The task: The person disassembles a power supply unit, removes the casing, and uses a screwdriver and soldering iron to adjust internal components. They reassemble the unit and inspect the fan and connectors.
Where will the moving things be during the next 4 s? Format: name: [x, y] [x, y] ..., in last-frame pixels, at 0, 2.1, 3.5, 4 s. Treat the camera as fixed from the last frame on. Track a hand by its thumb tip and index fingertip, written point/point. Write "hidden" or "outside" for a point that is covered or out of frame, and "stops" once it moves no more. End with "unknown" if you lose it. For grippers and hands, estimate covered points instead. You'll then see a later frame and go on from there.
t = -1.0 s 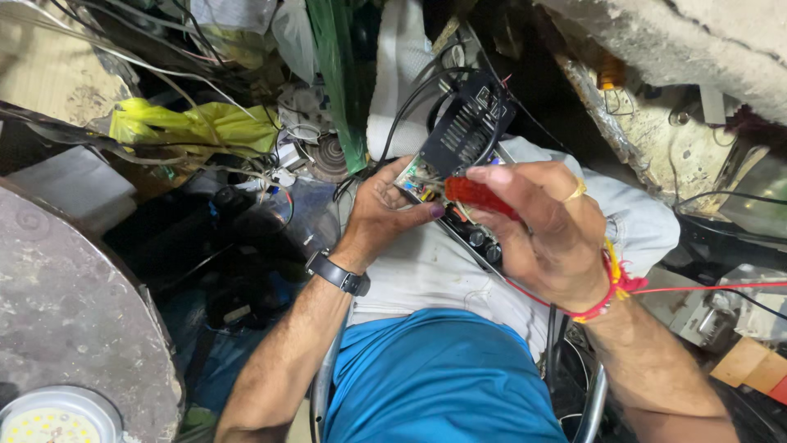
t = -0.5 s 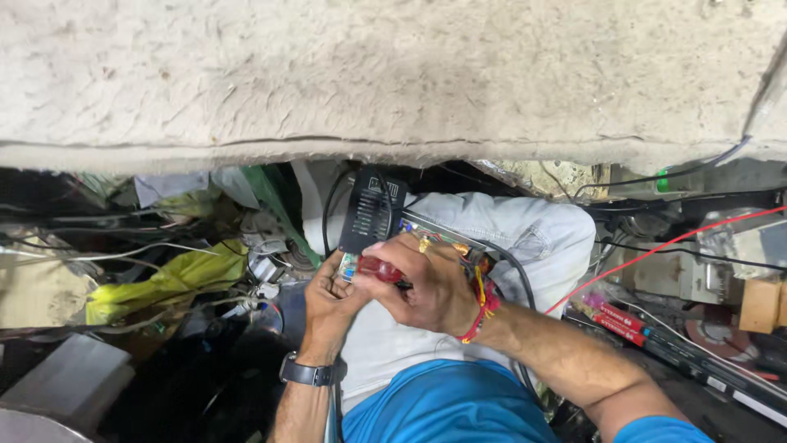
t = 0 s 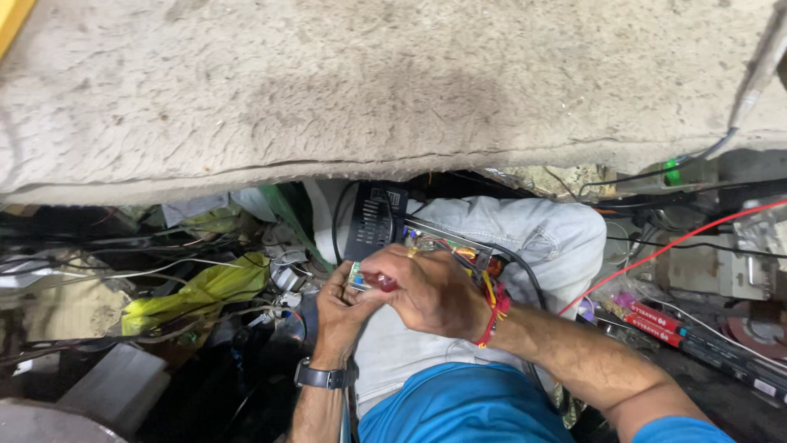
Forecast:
power supply unit with open metal chassis: [433, 252] [427, 269] [427, 282] [451, 343]
red-handled screwdriver: [379, 281] hidden [643, 353] outside
black vented end panel with power cord: [375, 221] [372, 236] [377, 236] [344, 335]
left hand: [384, 292]/[362, 260] [462, 299]/[454, 286] [426, 334]/[431, 322] [457, 328]/[438, 321]

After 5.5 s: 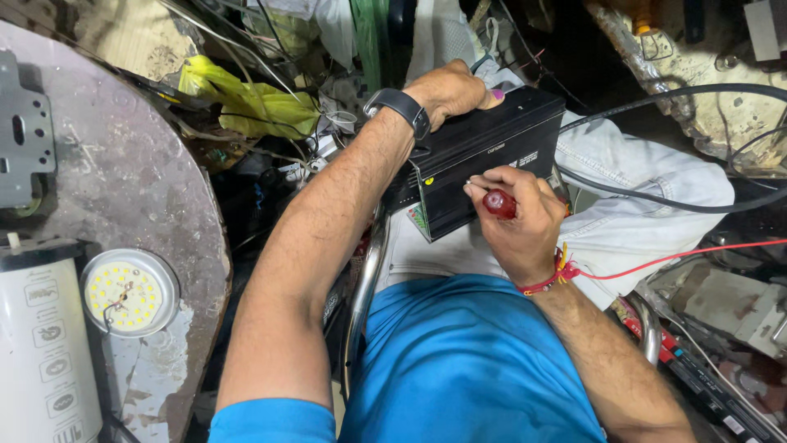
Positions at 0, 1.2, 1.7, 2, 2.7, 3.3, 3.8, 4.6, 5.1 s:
red-handled screwdriver: [498, 203] [474, 219] [477, 197] [480, 189] [669, 192] [632, 196] [608, 231] [567, 304] [555, 308]
black vented end panel with power cord: [400, 187] [404, 189] [406, 186] [409, 186] [406, 187] [408, 190] [411, 191] [393, 145] [388, 154]
left hand: [503, 97]/[475, 86] [499, 92]/[476, 76] [499, 84]/[479, 91] [496, 84]/[478, 92] [498, 87]/[478, 72] [504, 90]/[485, 86] [522, 89]/[489, 81] [531, 165]/[494, 108] [530, 171]/[496, 110]
right hand: [467, 185]/[490, 174] [463, 188]/[463, 177] [462, 180]/[482, 180] [459, 178]/[483, 176] [751, 215]/[732, 198] [682, 201]/[760, 180] [621, 249]/[714, 222] [592, 310]/[569, 322] [575, 303]/[545, 325]

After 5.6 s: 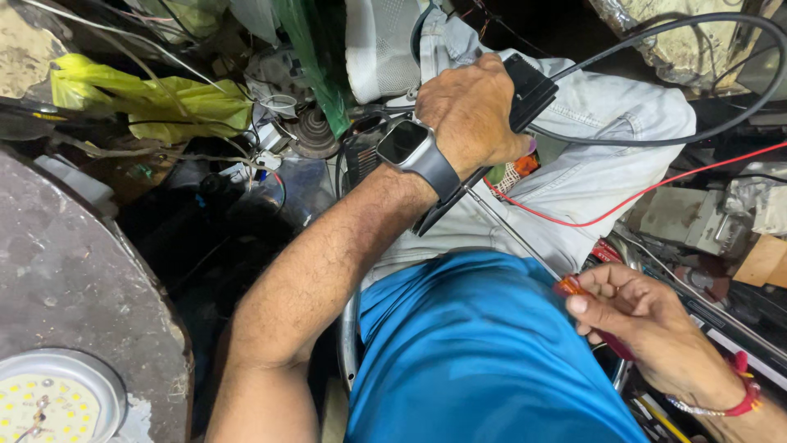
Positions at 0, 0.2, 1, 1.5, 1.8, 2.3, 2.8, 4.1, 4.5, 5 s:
power supply unit with open metal chassis: [482, 148] [480, 149] [485, 147] [484, 145] [486, 146] [484, 146] [490, 136] [504, 148] [546, 164] [667, 219]
red-handled screwdriver: [569, 288] [567, 293] [572, 286] [572, 287] [573, 281] [547, 285] [565, 292] hidden hidden outside
black vented end panel with power cord: [362, 158] [363, 157] [364, 147] [363, 145] [363, 146] hidden hidden hidden [397, 161] [305, 105]
black cooling fan panel: hidden hidden hidden hidden hidden hidden hidden hidden [612, 113] outside
left hand: [525, 148]/[478, 87] [529, 146]/[483, 88] [533, 142]/[480, 81] [532, 143]/[481, 83] [531, 144]/[477, 87] [528, 141]/[462, 90] [511, 164]/[463, 98] [510, 193]/[479, 130] [512, 247]/[538, 151] [579, 343]/[585, 306]
right hand: [583, 294]/[567, 298] [584, 285]/[563, 303] [592, 294]/[576, 294] [593, 288]/[573, 303] [586, 293]/[567, 287] [567, 313]/[553, 278] [569, 333]/[568, 280] unknown

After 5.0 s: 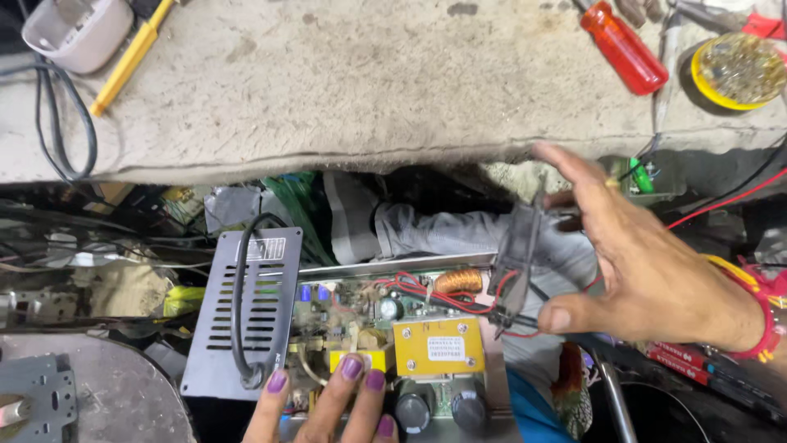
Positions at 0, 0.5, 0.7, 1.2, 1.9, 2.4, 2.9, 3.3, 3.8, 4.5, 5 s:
power supply unit with open metal chassis: [396, 351] [443, 81] [438, 40] [433, 75] [468, 62] [462, 55] [456, 48] [455, 33] [462, 21] [455, 45] [462, 61]
black vented end panel with power cord: [243, 313] [263, 14] outside [244, 107] [272, 93] [299, 100] [333, 90] [341, 87] [357, 74] [369, 108] [452, 167]
black cooling fan panel: [519, 265] outside outside outside outside outside outside outside outside outside outside
left hand: [389, 423]/[383, 401] [422, 162]/[426, 153] [442, 113]/[454, 84] [506, 152]/[505, 121] [335, 153]/[216, 35] [375, 191]/[216, 9] [386, 184]/[248, 2] [391, 183]/[240, 10] [411, 168]/[268, 8] [444, 182]/[301, 19] [523, 208]/[358, 151]
right hand: [539, 326]/[550, 145] [586, 53]/outside [579, 15]/outside [587, 6]/outside [569, 90]/[566, 75] [555, 87]/[568, 30] [530, 83]/[555, 22] [542, 76]/[560, 18] [532, 84]/[560, 0] [489, 136]/[523, 32] [505, 183]/[547, 51]

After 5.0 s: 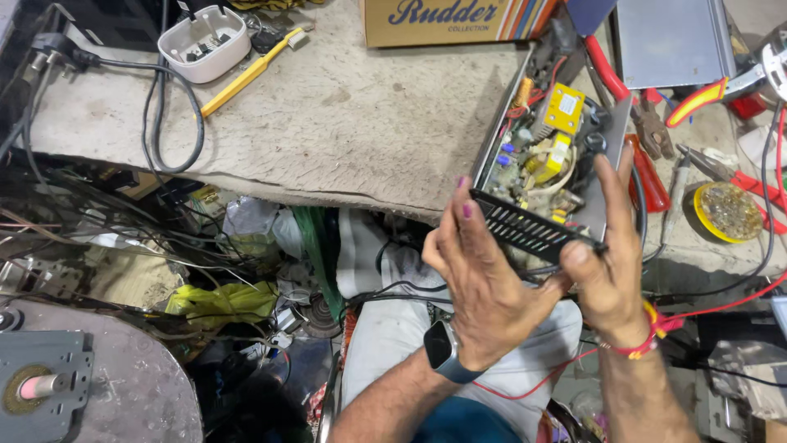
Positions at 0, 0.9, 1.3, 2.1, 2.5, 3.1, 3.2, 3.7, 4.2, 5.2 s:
power supply unit with open metal chassis: [547, 154] [572, 156] [578, 168] [700, 243] [688, 229] [658, 219] [664, 220] [661, 220] [640, 217] [591, 223]
black vented end panel with power cord: [532, 230] [550, 236] [572, 262] [734, 286] [724, 268] [697, 245] [706, 247] [698, 259] [681, 276] [620, 304]
black cooling fan panel: [559, 49] [571, 44] [579, 59] [588, 118] [616, 108] [633, 106] [630, 104] [558, 106] [553, 97] [539, 89]
left hand: [567, 273]/[468, 204] [488, 236]/[514, 185] [515, 257]/[542, 228] [571, 325]/[632, 180] [561, 318]/[618, 169] [555, 317]/[597, 139] [560, 317]/[605, 142] [571, 322]/[624, 169] [567, 326]/[620, 207] [529, 327]/[523, 194]
right hand: [568, 250]/[603, 159] [560, 247]/[597, 223] [563, 266]/[625, 238] [694, 351]/outside [703, 354]/outside [691, 321]/outside [704, 322]/outside [717, 321]/outside [706, 330]/outside [643, 335]/[731, 259]

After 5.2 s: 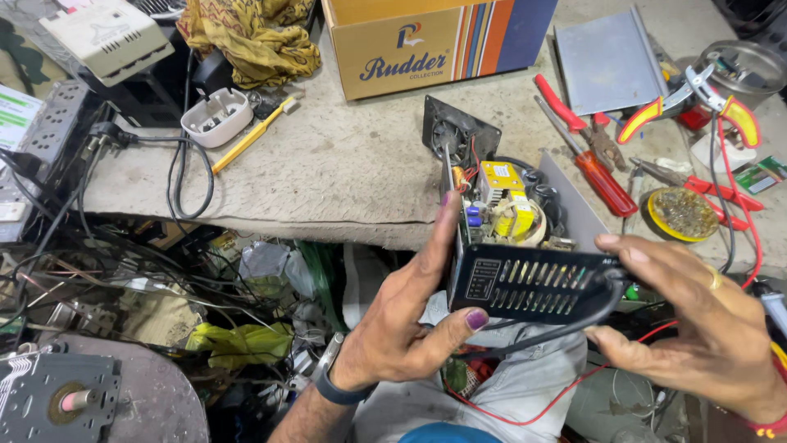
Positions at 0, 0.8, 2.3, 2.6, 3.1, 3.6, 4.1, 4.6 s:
power supply unit with open metal chassis: [516, 228] [495, 285] [493, 248] [492, 251] [502, 251] [483, 261] [486, 245] [488, 249]
black vented end panel with power cord: [536, 285] [437, 374] [421, 314] stops
black cooling fan panel: [459, 133] hidden [529, 165] [534, 156] [538, 141] [537, 141] [533, 146] [534, 150]
left hand: [477, 317]/[448, 207] [400, 342]/[389, 309] [453, 334]/[378, 256] [444, 336]/[383, 251] [456, 335]/[383, 250] [454, 334]/[384, 247] [447, 338]/[400, 261] [449, 340]/[383, 254]
right hand: [591, 324]/[630, 245] [493, 431]/[473, 430] [529, 307]/[561, 214] [531, 307]/[565, 224] [541, 262]/[560, 197] [462, 239]/[454, 226] [411, 271]/[413, 263] [409, 270]/[409, 263]

